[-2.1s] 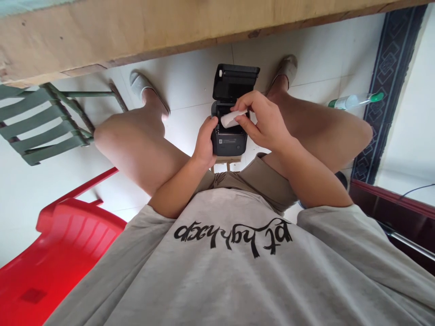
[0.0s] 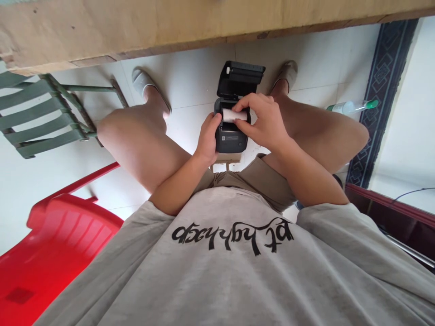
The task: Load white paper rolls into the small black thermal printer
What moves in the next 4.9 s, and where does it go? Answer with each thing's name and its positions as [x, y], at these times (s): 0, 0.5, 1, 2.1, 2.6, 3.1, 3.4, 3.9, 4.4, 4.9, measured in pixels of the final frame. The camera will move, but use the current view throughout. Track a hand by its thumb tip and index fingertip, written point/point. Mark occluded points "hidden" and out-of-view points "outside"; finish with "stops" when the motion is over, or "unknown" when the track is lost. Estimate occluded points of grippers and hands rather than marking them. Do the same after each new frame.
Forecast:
small black thermal printer: [231, 129] [231, 127] [241, 127] [236, 125] [236, 127] [233, 126] [231, 125] [232, 126] [231, 127] [233, 131]
white paper roll: [235, 116] [231, 123] [241, 142] [237, 142] [237, 143] [235, 142] [233, 141] [234, 141] [233, 142] [235, 128]
left hand: [218, 105]/[224, 119] [234, 119]/[224, 113] [243, 134]/[232, 113] [235, 120]/[229, 113] [236, 120]/[229, 115] [232, 118]/[226, 115] [214, 105]/[224, 112] [213, 106]/[223, 112] [215, 107]/[223, 114] [223, 112]/[224, 120]
right hand: [234, 122]/[234, 114] [240, 130]/[244, 130] [264, 105]/[257, 89] unknown

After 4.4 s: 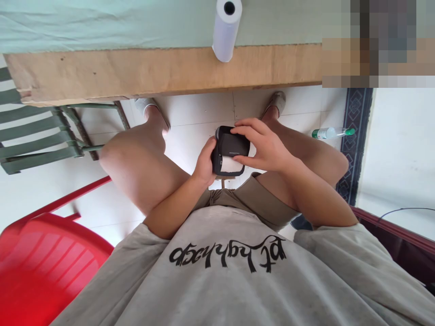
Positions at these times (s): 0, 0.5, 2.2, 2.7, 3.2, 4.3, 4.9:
white paper roll: [231, 165] [233, 152] [319, 84] [300, 12] hidden hidden hidden
white paper roll: [226, 30] [226, 30] [226, 30] [226, 30] hidden [241, 141] [231, 141]
left hand: [216, 134]/[222, 139] [223, 139]/[223, 144] [215, 139]/[215, 145] [214, 137]/[216, 143] [212, 137]/[214, 143] [233, 143]/[227, 143] [231, 142]/[225, 143]
right hand: [233, 159]/[228, 132] [245, 131]/[240, 138] [290, 98]/[289, 76] unknown

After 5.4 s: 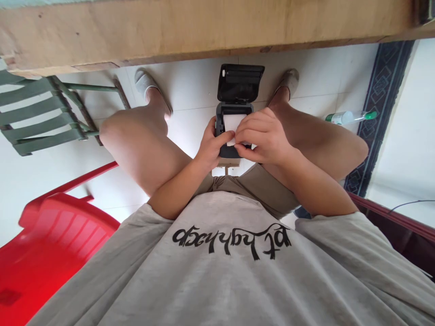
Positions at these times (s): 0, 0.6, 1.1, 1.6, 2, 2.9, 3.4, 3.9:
white paper roll: [233, 126] [241, 133] [241, 145] [235, 146] [233, 142] [231, 145] [239, 127] [237, 138]
left hand: [237, 130]/[225, 123] [238, 138]/[232, 121] [235, 136]/[229, 117] [228, 124]/[227, 119] [207, 109]/[225, 119] [207, 107]/[224, 120] [224, 115]/[228, 123] [230, 118]/[227, 128]
right hand: [237, 139]/[239, 140] [264, 107]/[261, 92] [240, 132]/[240, 102] [234, 134]/[234, 102] [236, 132]/[235, 99] [237, 142]/[233, 107] [256, 112]/[258, 115] [244, 134]/[237, 125]

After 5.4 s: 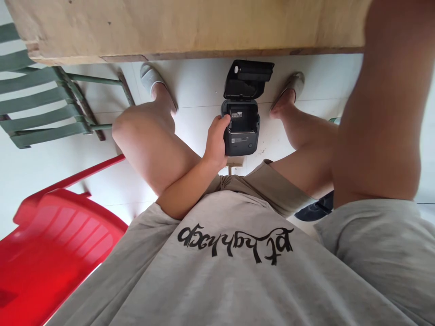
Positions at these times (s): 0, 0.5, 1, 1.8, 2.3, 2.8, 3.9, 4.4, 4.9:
small black thermal printer: [241, 129] [242, 130] [241, 129] [241, 129] [242, 129] [244, 132] [256, 138] [257, 133] [252, 135]
white paper roll: hidden hidden [327, 111] [285, 126] [282, 123] [282, 121] [258, 138] [257, 148] [249, 150]

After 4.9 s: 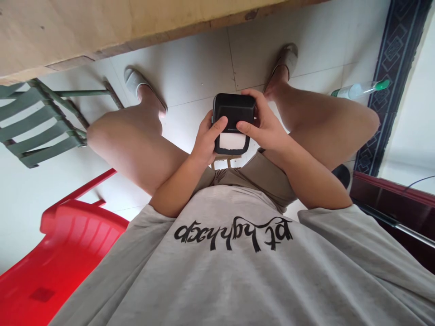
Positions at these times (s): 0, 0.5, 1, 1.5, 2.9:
small black thermal printer: [233, 124] [231, 124] [233, 127] [235, 127] [244, 118]
white paper roll: [232, 141] [231, 141] [228, 143] [239, 126] [260, 120]
left hand: [224, 110]/[228, 114] [205, 99]/[226, 111] [212, 101]/[229, 114] [219, 107]/[228, 114] [237, 91]/[240, 106]
right hand: [236, 128]/[237, 95] [237, 129]/[237, 96] [232, 145]/[239, 99] [265, 104]/[267, 87] [269, 117]/[255, 108]

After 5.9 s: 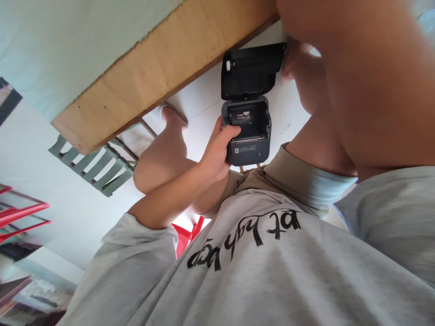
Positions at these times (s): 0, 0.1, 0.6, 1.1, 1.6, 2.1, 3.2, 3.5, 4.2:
small black thermal printer: [247, 132] [246, 129] [259, 130] [258, 131] [254, 126] [265, 128] [261, 120] stops
white paper roll: hidden hidden [284, 109] [266, 115] [257, 125] [266, 131] [262, 140] stops
left hand: [238, 122]/[235, 116] [238, 121]/[235, 117] [255, 117]/[248, 116] [247, 110]/[247, 113] [250, 114]/[244, 111] [273, 137]/[252, 112] [236, 93]/[253, 104] [232, 95]/[250, 105] [226, 98]/[247, 105]

